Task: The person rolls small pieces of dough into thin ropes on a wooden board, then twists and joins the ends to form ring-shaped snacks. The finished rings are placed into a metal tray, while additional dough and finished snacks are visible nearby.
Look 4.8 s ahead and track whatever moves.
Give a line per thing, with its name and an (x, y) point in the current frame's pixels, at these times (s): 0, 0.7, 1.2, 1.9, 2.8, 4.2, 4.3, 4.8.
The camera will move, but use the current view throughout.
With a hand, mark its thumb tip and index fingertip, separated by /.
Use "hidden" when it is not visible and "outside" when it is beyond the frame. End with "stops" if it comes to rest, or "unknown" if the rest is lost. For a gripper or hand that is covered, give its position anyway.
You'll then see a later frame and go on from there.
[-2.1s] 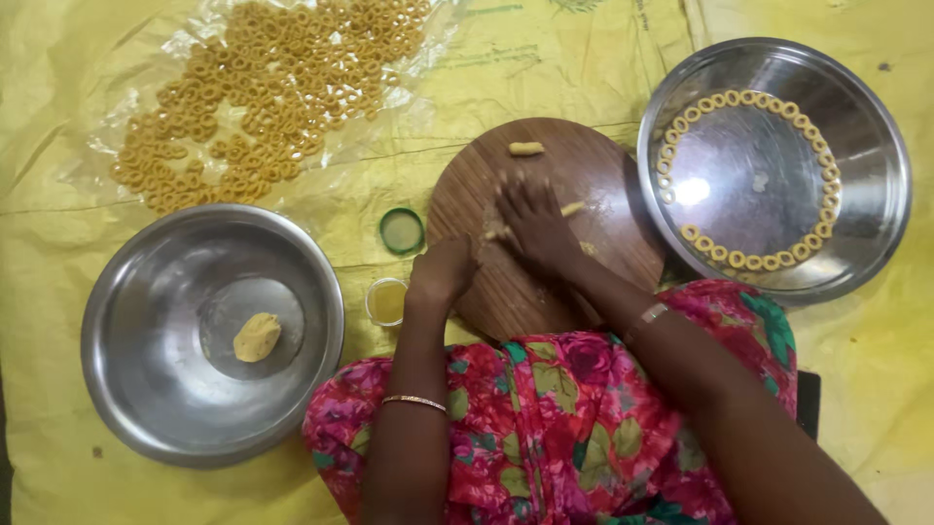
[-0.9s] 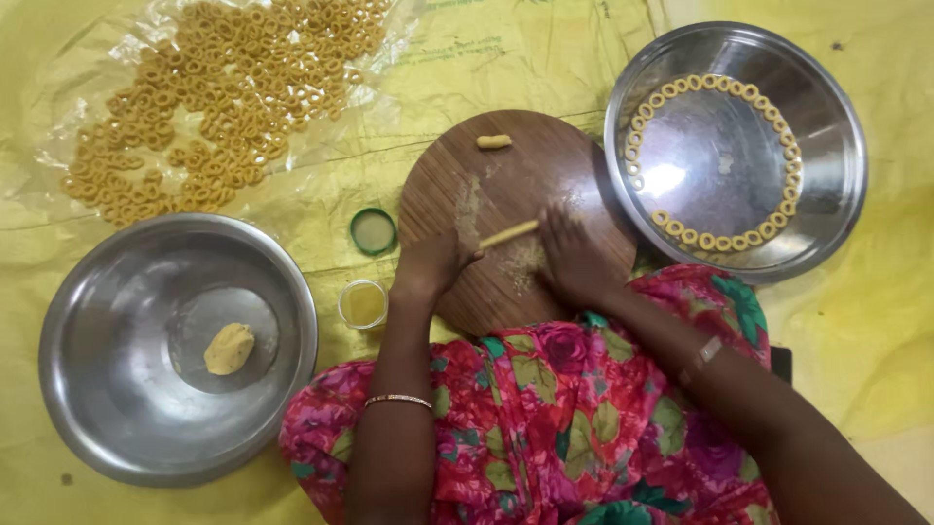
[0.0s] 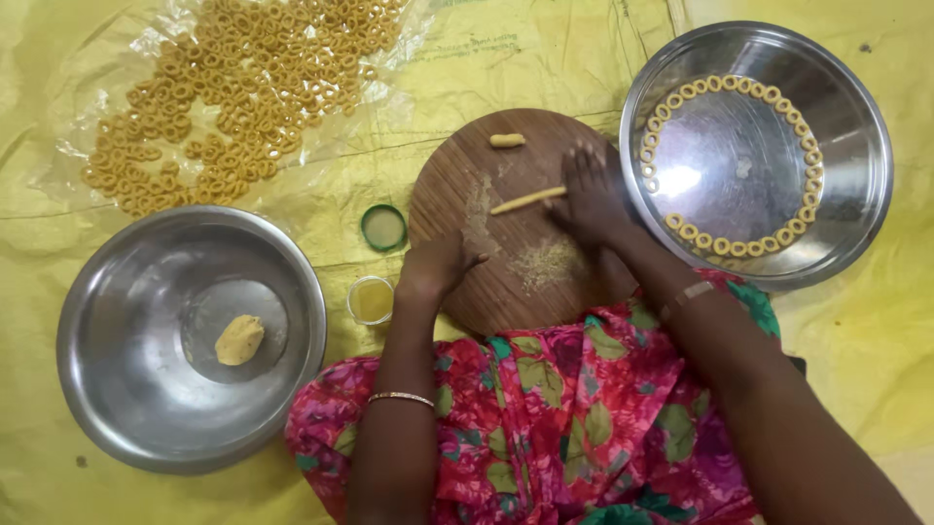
long yellow dough rope: (546, 194) (550, 216) (552, 232) (548, 223) (542, 234) (530, 239) (527, 235) (524, 232)
left hand: (486, 258)/(454, 250) (488, 256)/(457, 250) (487, 256)/(455, 247) (485, 253)/(455, 246) (472, 232)/(441, 224) (450, 194)/(421, 185) stops
right hand: (544, 206)/(570, 155) (540, 251)/(559, 194) (553, 280)/(563, 225) (519, 280)/(531, 218) (493, 306)/(495, 249) (469, 314)/(461, 262) (467, 302)/(459, 254) (464, 304)/(452, 256)

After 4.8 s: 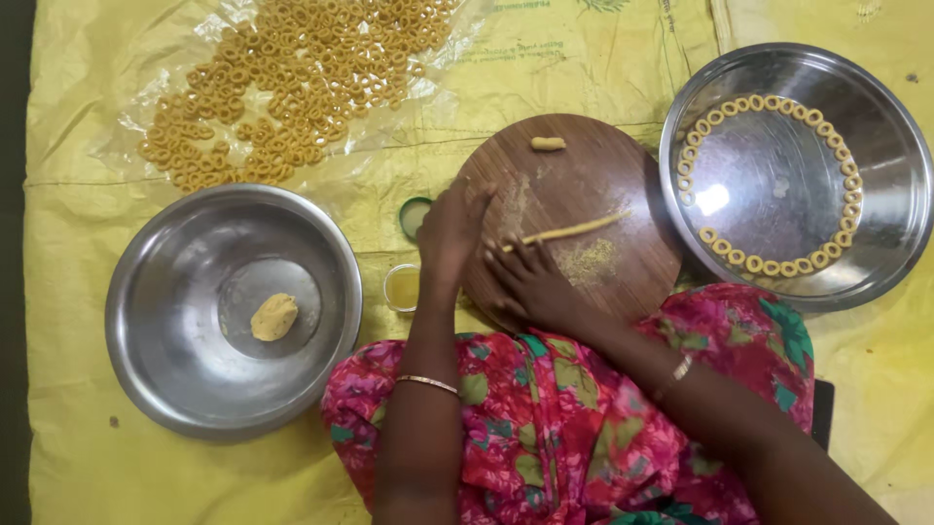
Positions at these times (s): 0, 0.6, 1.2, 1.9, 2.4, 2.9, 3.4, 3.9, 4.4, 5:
left hand: (492, 189)/(463, 180) (495, 195)/(466, 185) (496, 194)/(469, 185) (495, 198)/(468, 191) (500, 199)/(471, 193) (502, 199)/(473, 191) (502, 198)/(474, 193) (500, 198)/(473, 193) (502, 201)/(474, 195) (507, 204)/(479, 197)
right hand: (495, 299)/(487, 251) (496, 303)/(485, 258) (501, 302)/(496, 255) (494, 266)/(497, 219) (500, 268)/(505, 220) (503, 260)/(509, 214) (519, 284)/(516, 241) (509, 285)/(511, 240) (514, 282)/(520, 236) (520, 291)/(529, 242)

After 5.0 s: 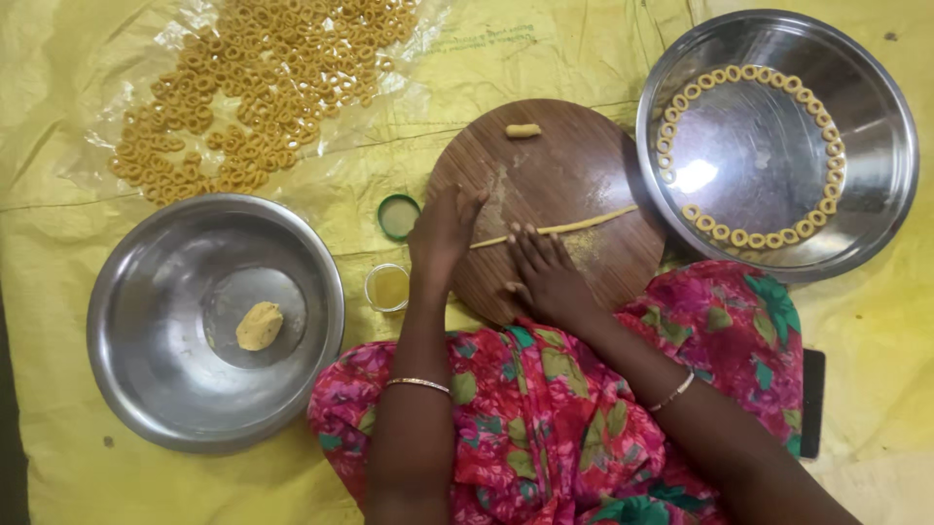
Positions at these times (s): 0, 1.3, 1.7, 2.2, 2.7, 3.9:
long yellow dough rope: (555, 229) (555, 206) (559, 228) (559, 227) (560, 228) (557, 197)
right hand: (505, 281)/(511, 232) (511, 237)/(521, 187) (529, 264)/(532, 218) (524, 272)/(532, 224) (528, 273)/(535, 226) (514, 236)/(518, 191)

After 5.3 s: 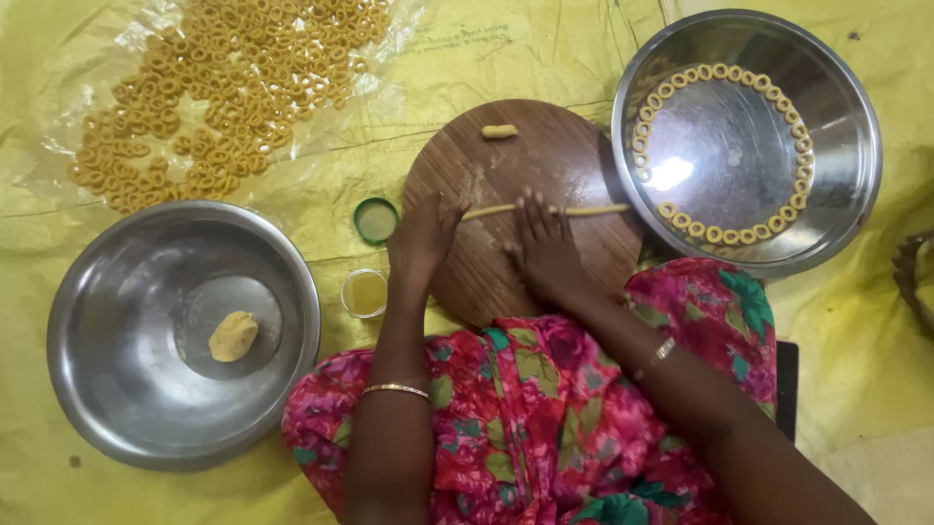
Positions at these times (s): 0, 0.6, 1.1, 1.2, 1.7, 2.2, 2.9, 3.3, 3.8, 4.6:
long yellow dough rope: (541, 210) (536, 196) (545, 218) (544, 203) (548, 208) (549, 210) (538, 201) (538, 198) (558, 223) (516, 219)
left hand: (466, 205)/(441, 209) (462, 207)/(436, 208) (463, 204)/(437, 204) (462, 205)/(437, 208) (462, 209)/(436, 202) (465, 210)/(442, 214) (463, 208)/(438, 213) (463, 208)/(438, 211) (473, 234)/(473, 215) (425, 212)/(426, 212)
right hand: (510, 243)/(524, 201) (514, 219)/(530, 178) (517, 251)/(520, 209) (511, 233)/(515, 189) (515, 241)/(525, 196) (518, 243)/(532, 197) (522, 223)/(540, 181) (529, 217)/(547, 176) (572, 230)/(568, 213) (514, 223)/(506, 206)

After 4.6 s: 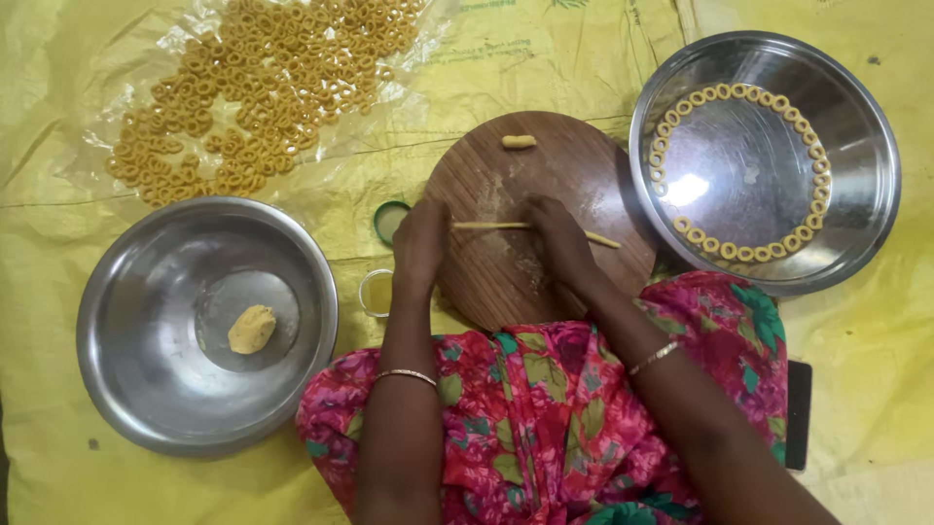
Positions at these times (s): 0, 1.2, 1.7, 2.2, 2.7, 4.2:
left hand: (442, 215)/(443, 215) (447, 208)/(445, 206) (449, 204)/(448, 196) (453, 203)/(450, 192) stops
right hand: (529, 229)/(522, 213) (502, 265)/(513, 224) (506, 269)/(523, 225) (516, 262)/(533, 222) (521, 258)/(539, 218) (529, 248)/(544, 208)

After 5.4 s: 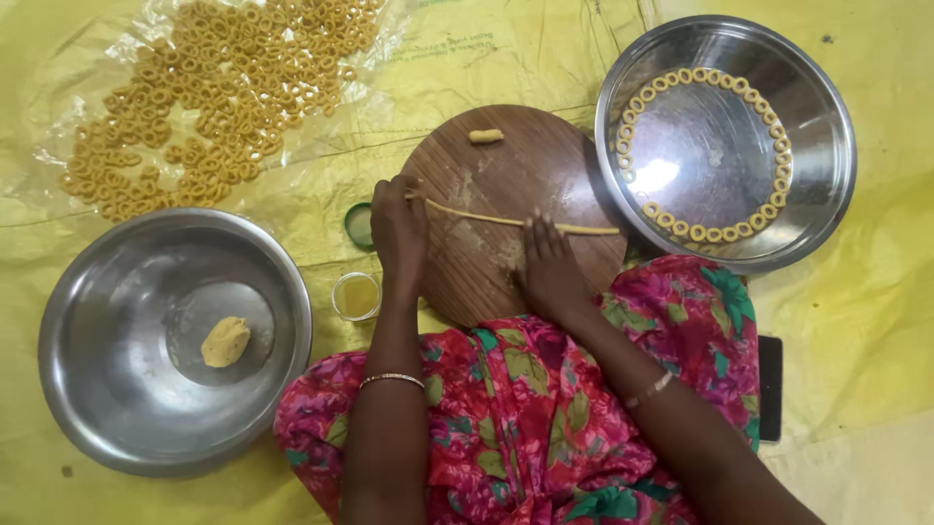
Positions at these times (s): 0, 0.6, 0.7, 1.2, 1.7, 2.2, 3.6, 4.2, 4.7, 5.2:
long yellow dough rope: (515, 222) (515, 219) (512, 211) (508, 194) (511, 206) (509, 200) (508, 215) stops
right hand: (513, 261)/(531, 216) (522, 259)/(537, 216) (524, 230)/(539, 195) (514, 218)/(519, 179) (524, 239)/(531, 198) (527, 229)/(543, 190) (560, 239)/(567, 209) (532, 255)/(539, 214) (540, 248)/(552, 208) (545, 250)/(560, 210)

